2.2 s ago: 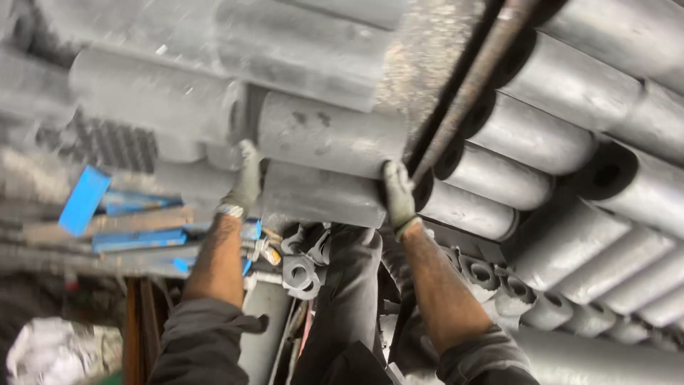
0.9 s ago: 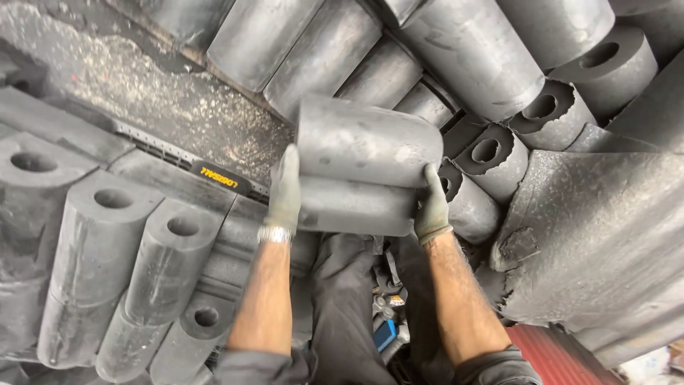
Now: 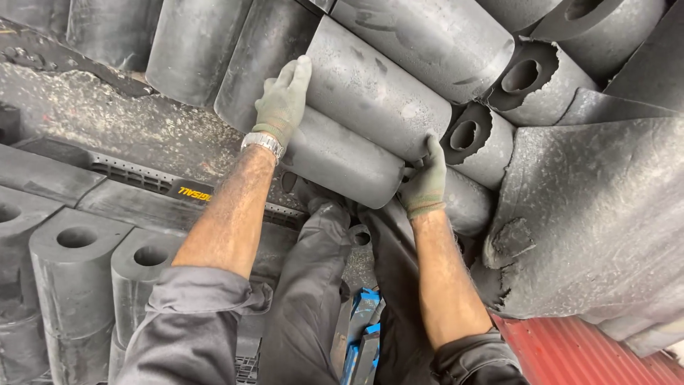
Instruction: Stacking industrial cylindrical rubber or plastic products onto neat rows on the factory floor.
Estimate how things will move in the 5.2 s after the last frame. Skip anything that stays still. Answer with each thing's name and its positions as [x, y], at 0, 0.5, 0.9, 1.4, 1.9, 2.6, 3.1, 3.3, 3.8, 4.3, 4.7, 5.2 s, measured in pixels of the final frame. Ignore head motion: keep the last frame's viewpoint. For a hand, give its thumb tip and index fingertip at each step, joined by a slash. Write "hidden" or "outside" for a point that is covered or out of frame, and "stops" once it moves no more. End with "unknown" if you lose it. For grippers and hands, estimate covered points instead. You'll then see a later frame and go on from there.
pair of gray hollow rubber cylinders: [363, 118] [356, 126] [344, 146] [314, 154] stops
gray hollow rubber cylinder: [141, 283] [141, 283] [141, 283] [141, 283] [152, 302] [175, 270] [204, 116] [243, 78] [266, 66] [274, 66] stops
left hand: [305, 60]/[299, 60] [319, 78]/[314, 67] [290, 108]/[298, 125] [180, 333]/[180, 331] [150, 339]/[158, 351] [148, 302]/[162, 303] [173, 186]/[175, 186] [213, 143]/[210, 145] [243, 133]/[227, 136] [232, 175]/[229, 174] [224, 276]/[232, 274] [169, 292]/[177, 285]
right hand: [434, 137]/[415, 142] [442, 142]/[417, 147] [442, 145]/[429, 153] [346, 205]/[358, 202] [136, 296]/[151, 258] [173, 280]/[201, 244] [187, 67]/[236, 47] [227, 34]/[270, 24] [301, 141]/[320, 131] [248, 160]/[261, 128] [185, 171]/[186, 138] [140, 177]/[159, 166]

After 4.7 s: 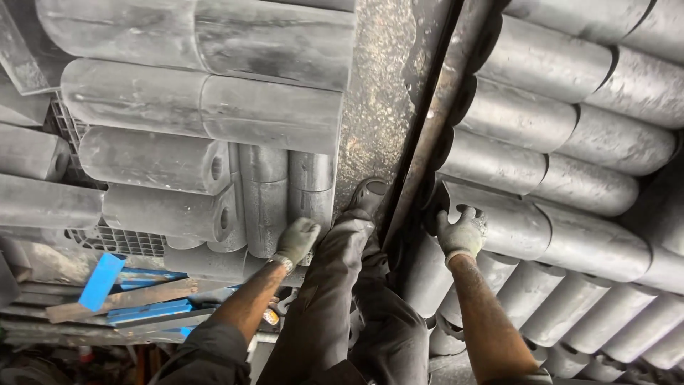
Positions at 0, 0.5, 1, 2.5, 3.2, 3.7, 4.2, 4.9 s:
left hand: [320, 226]/[315, 227] [316, 209]/[313, 205] outside outside outside outside outside outside
right hand: [442, 215]/[462, 209] [443, 199]/[443, 199] [493, 142]/[490, 150] outside outside outside outside outside

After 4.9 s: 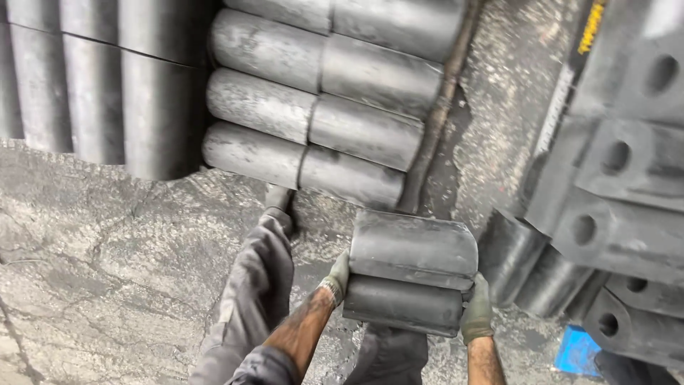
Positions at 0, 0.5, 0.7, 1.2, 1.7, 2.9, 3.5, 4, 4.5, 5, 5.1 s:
pair of gray hollow rubber cylinders: [409, 273] [275, 114] [249, 42] outside outside hidden hidden hidden hidden hidden hidden
pair of gray hollow rubber cylinders: hidden hidden hidden hidden hidden [547, 271] [543, 261] [527, 254] [507, 266] [441, 291] [417, 277]
left hand: [350, 246]/[367, 253] [241, 155]/[277, 154] [227, 103]/[268, 102] [220, 61]/[265, 65] [225, 58]/[269, 72] [557, 254]/[561, 234] [570, 226]/[553, 200] [555, 209]/[531, 188] [504, 211]/[485, 199] [387, 246]/[389, 243] [353, 240]/[362, 241]
right hand: [480, 273]/[466, 270] [274, 36]/[296, 52] outside [276, 6]/outside outside [548, 316]/[518, 297] [554, 310]/[517, 290] [547, 309]/[508, 288] [546, 313]/[517, 296] [492, 313]/[483, 309] [472, 291]/[467, 286]

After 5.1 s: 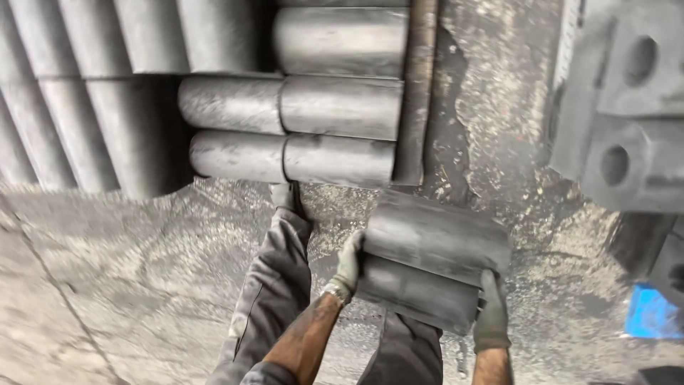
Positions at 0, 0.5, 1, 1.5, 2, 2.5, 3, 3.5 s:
pair of gray hollow rubber cylinders: [430, 262] [256, 200] [206, 146] [231, 148] [225, 137] [234, 148] [224, 135] [231, 139]
left hand: [356, 232]/[368, 231] [221, 247]/[229, 238] [186, 214]/[205, 203] [201, 202]/[222, 181] [193, 183]/[212, 169] [250, 192]/[248, 183] [230, 188]/[227, 176] [254, 195]/[251, 190]
right hand: [491, 270]/[489, 264] [205, 160]/[233, 141] [163, 126]/[187, 108] [210, 113]/[262, 113] [208, 108]/[264, 100] [145, 119]/[145, 79] [159, 172]/[166, 155] [149, 116]/[139, 75]

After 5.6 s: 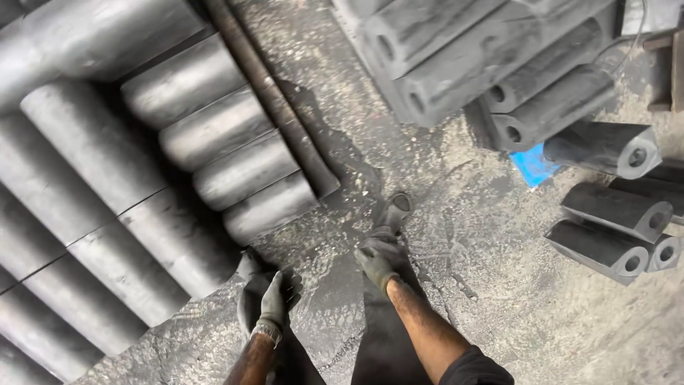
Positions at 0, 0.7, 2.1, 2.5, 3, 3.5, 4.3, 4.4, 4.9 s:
pair of gray hollow rubber cylinders: [550, 86] [550, 86] [532, 119] [485, 159] [375, 201] [271, 136] [226, 93] stops
left hand: [276, 273]/[290, 271] [438, 200]/[436, 192] [473, 130]/[479, 132] [425, 164]/[437, 167] [317, 229]/[329, 224] [269, 213]/[274, 190] [222, 158]/[241, 136] [219, 155]/[239, 135] [216, 156]/[235, 132]
right hand: [375, 254]/[361, 248] [523, 184]/[530, 181] [591, 106]/[591, 103] [554, 135]/[544, 133] [406, 170]/[396, 177] [200, 79]/[214, 100] [207, 12]/[229, 21] [187, 8]/[211, 22] [186, 35]/[212, 26]

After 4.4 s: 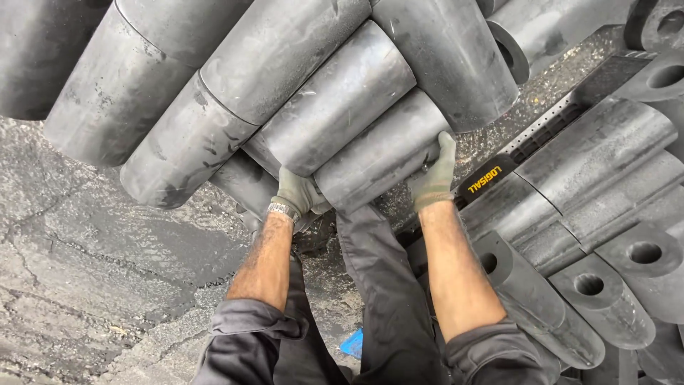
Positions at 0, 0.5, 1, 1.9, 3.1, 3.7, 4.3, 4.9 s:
pair of gray hollow rubber cylinders: [402, 335] [402, 335] [402, 335] [402, 335] [398, 347] [351, 352] [261, 282] [247, 213]
left hand: [293, 152]/[320, 155] [291, 145]/[322, 148] [310, 242]/[316, 243] [366, 342]/[360, 331] [413, 333]/[408, 312] [347, 334]/[342, 318] [180, 288]/[206, 274] [187, 249]/[206, 245]
right hand: [444, 135]/[431, 135] [418, 135]/[427, 135] [392, 264]/[388, 258] [355, 365]/[344, 355] [392, 370]/[390, 353] [364, 378]/[355, 362] [326, 279]/[317, 270] [286, 220]/[306, 196]

